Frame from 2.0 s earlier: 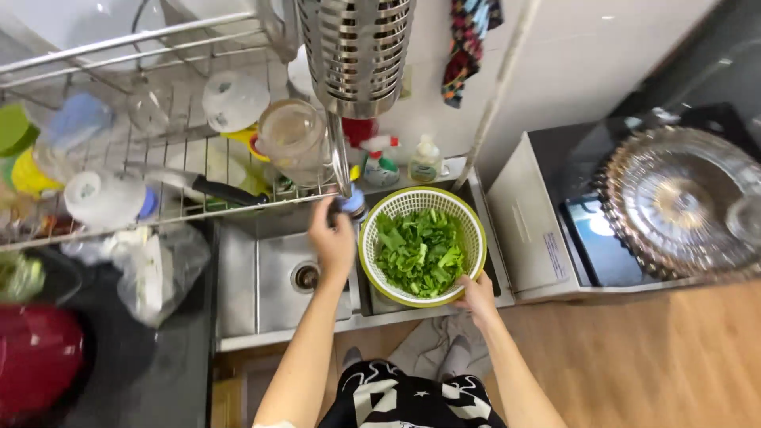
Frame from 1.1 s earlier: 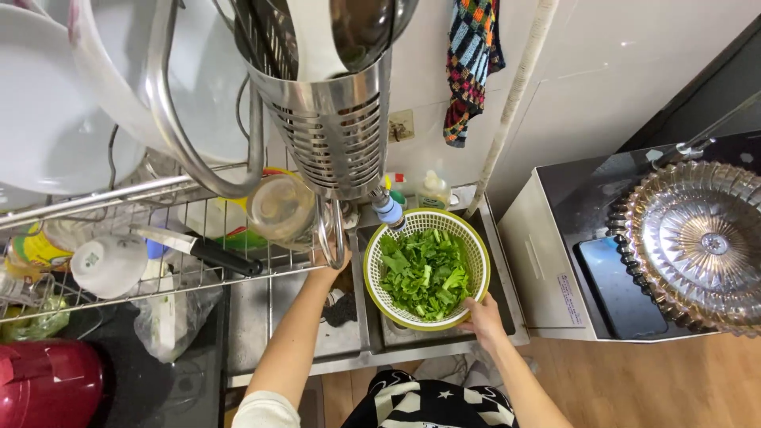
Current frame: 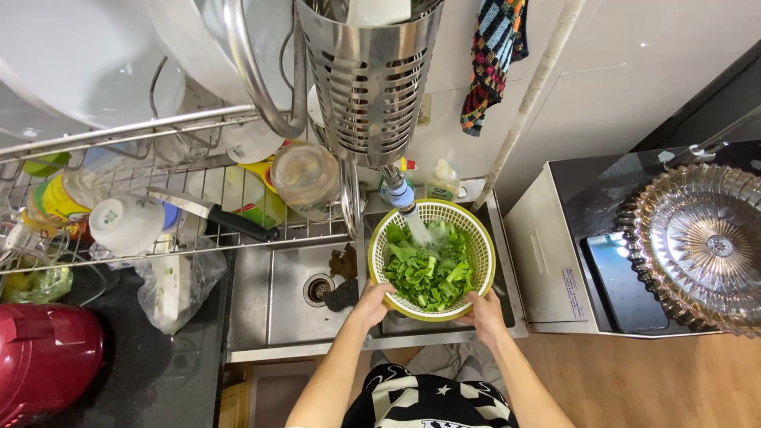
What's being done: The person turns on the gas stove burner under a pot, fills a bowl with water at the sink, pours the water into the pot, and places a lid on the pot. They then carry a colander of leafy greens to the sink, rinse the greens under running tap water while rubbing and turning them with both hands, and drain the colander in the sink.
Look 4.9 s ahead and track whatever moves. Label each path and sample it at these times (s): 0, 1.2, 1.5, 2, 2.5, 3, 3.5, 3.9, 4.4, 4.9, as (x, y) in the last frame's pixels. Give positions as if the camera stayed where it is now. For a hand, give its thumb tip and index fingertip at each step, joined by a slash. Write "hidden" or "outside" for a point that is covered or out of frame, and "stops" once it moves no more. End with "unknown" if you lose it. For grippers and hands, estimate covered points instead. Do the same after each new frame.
white plastic colander: (432, 260) (430, 263) (431, 262) (434, 267) (426, 274) (417, 272) (434, 255) stops
green plastic basin: (432, 263) (431, 265) (432, 265) (435, 269) (427, 276) (417, 274) (434, 256) stops
chopped leafy greens: (428, 266) (437, 271) (438, 271) (438, 272) (427, 279) (416, 277) (417, 301) stops
left hand: (394, 288)/(387, 272) (437, 249)/(434, 229) (429, 251)/(431, 235) (409, 280)/(404, 261) (383, 324)/(379, 312) (392, 315)/(386, 301) (399, 298)/(390, 280) stops
right hand: (467, 295)/(467, 286) (459, 302)/(464, 282) (462, 303)/(465, 284) (462, 303)/(466, 285) (453, 302)/(451, 289) (447, 292)/(458, 277) (436, 293)/(438, 279) (444, 292)/(446, 280) (441, 295)/(443, 280) (446, 294)/(449, 278)

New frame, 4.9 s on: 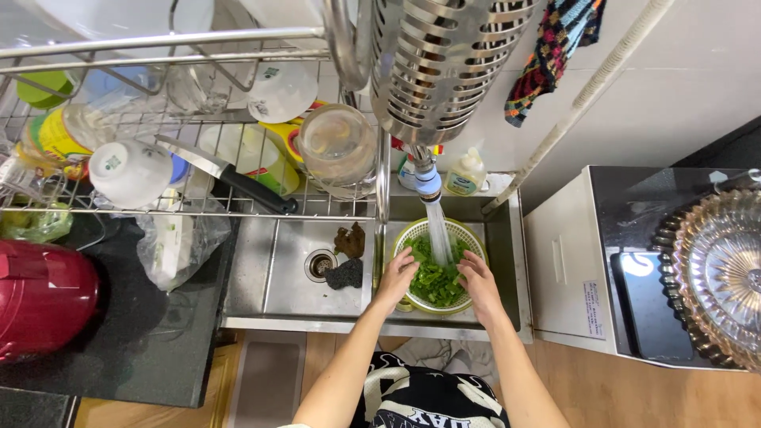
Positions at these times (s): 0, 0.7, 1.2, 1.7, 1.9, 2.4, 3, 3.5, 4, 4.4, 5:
chopped leafy greens: (438, 272) (440, 258) (445, 237) (449, 238) (447, 234) (451, 242) (453, 249) (455, 243) (454, 236) (452, 245) (450, 253)
left hand: (416, 264)/(408, 247) (426, 267)/(404, 246) (431, 234)/(410, 232) (442, 237)/(435, 237) (423, 230)/(423, 229) (449, 245)/(428, 227) (448, 258)/(436, 229) (443, 246)/(423, 215) (441, 237)/(411, 226) (451, 247)/(418, 226) (442, 249)/(438, 226)
right hand: (462, 267)/(465, 251) (448, 270)/(475, 241) (443, 232)/(464, 216) (445, 238)/(469, 220) (452, 232)/(475, 211) (444, 248)/(461, 224) (445, 252)/(462, 213) (454, 256)/(481, 220) (462, 239)/(481, 211) (447, 253)/(469, 216) (442, 258)/(463, 215)

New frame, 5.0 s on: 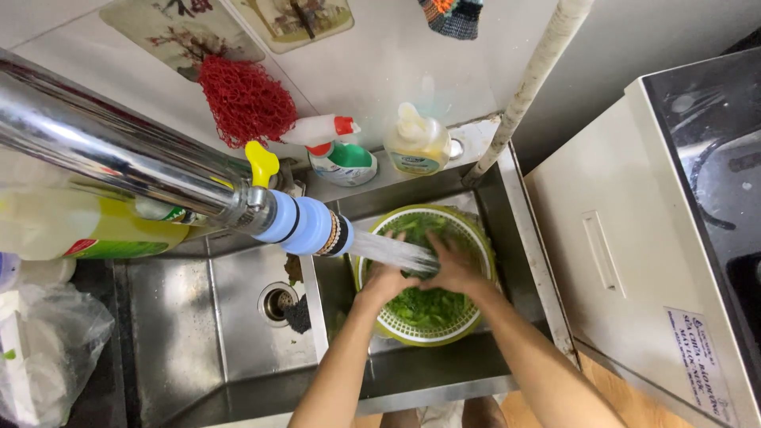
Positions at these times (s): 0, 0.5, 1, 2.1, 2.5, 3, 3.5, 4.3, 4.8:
chopped leafy greens: (426, 287) (420, 291) (409, 284) (422, 282) (420, 276) (420, 276) (428, 267) (435, 264) (437, 252)
left hand: (417, 277)/(406, 249) (414, 311)/(395, 260) (401, 288)/(380, 265) (416, 286)/(378, 258) (369, 279)/(355, 254) (278, 247)/(213, 210) (385, 279)/(374, 226) (440, 295)/(411, 248) (436, 276)/(406, 234)
right hand: (420, 291)/(430, 230) (428, 317)/(438, 255) (413, 277)/(428, 234) (409, 272)/(408, 253) (423, 247)/(419, 234) (436, 245)/(428, 236) (442, 251)/(453, 224) (445, 307)/(446, 243) (453, 279)/(451, 223)

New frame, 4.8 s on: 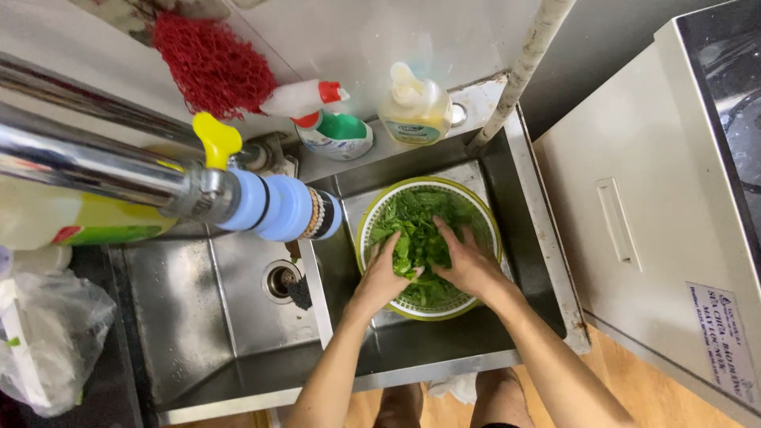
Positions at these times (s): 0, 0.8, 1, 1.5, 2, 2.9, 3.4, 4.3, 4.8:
chopped leafy greens: (422, 245) (445, 246) (434, 248) (433, 242) (442, 242) (455, 246) (438, 247) (448, 264) (442, 259)
left hand: (418, 270)/(392, 224) (432, 229)/(428, 223) (424, 217)/(417, 221) (421, 215)/(421, 236) (434, 225)/(410, 220) (416, 216)/(419, 214) (428, 243)/(407, 222) (434, 261)/(424, 248) (426, 277)/(412, 247)
right hand: (435, 273)/(437, 216) (434, 222)/(459, 199) (436, 225)/(452, 212) (441, 221)/(448, 210) (439, 222)/(450, 199) (425, 211)/(432, 221) (438, 248)/(451, 207) (453, 266)/(479, 228) (441, 264)/(457, 239)

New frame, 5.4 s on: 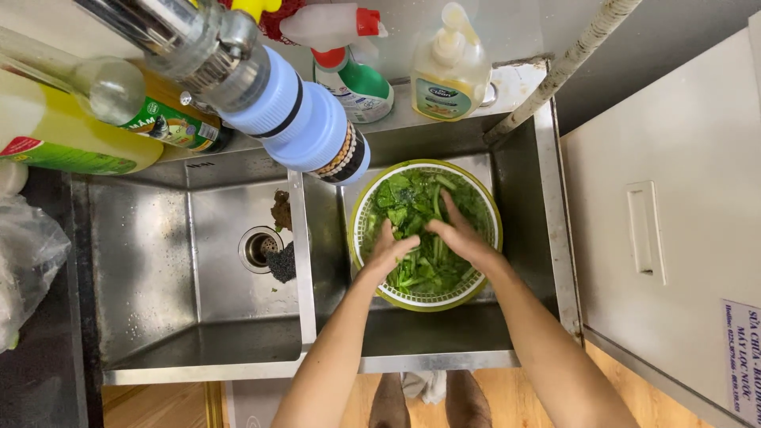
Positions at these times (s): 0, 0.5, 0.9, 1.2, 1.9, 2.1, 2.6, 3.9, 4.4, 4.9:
chopped leafy greens: (423, 233) (415, 230) (417, 231) (424, 238) (423, 238) (416, 228) (412, 225) (413, 225) (408, 224) (417, 229)
left hand: (418, 238)/(386, 214) (404, 216)/(398, 234) (419, 254)/(394, 224) (416, 223)/(384, 185) (402, 229)/(406, 202) (405, 257)/(399, 204) (393, 245)/(390, 205) (403, 232)/(388, 229) (395, 233)/(375, 198) (399, 242)/(387, 204)
right hand: (425, 228)/(446, 190) (410, 206)/(426, 205) (414, 244)/(430, 197) (405, 203)/(424, 175) (412, 204)/(429, 180) (408, 269)/(411, 201) (406, 242)/(419, 204) (416, 219)/(419, 210) (420, 242)/(421, 196) (423, 235)/(425, 201)

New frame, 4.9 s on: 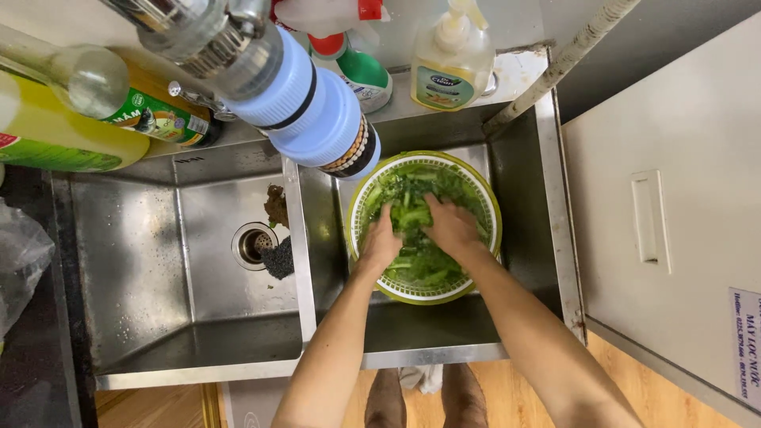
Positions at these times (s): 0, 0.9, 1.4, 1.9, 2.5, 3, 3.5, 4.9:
chopped leafy greens: (419, 226) (420, 236) (420, 231) (397, 225) (401, 222) (403, 218) (404, 218) (398, 228)
left hand: (401, 240)/(387, 202) (411, 222)/(388, 190) (402, 219)/(391, 191) (387, 220)/(365, 183) (378, 201)/(358, 196) (399, 216)/(371, 183) (384, 229)/(383, 191) (392, 255)/(372, 198)
right hand: (425, 231)/(426, 196) (425, 232)/(430, 187) (413, 215)/(436, 201) (394, 235)/(406, 177) (411, 201)/(421, 224) (404, 210)/(415, 177) (405, 221)/(414, 196) (412, 261)/(408, 194)

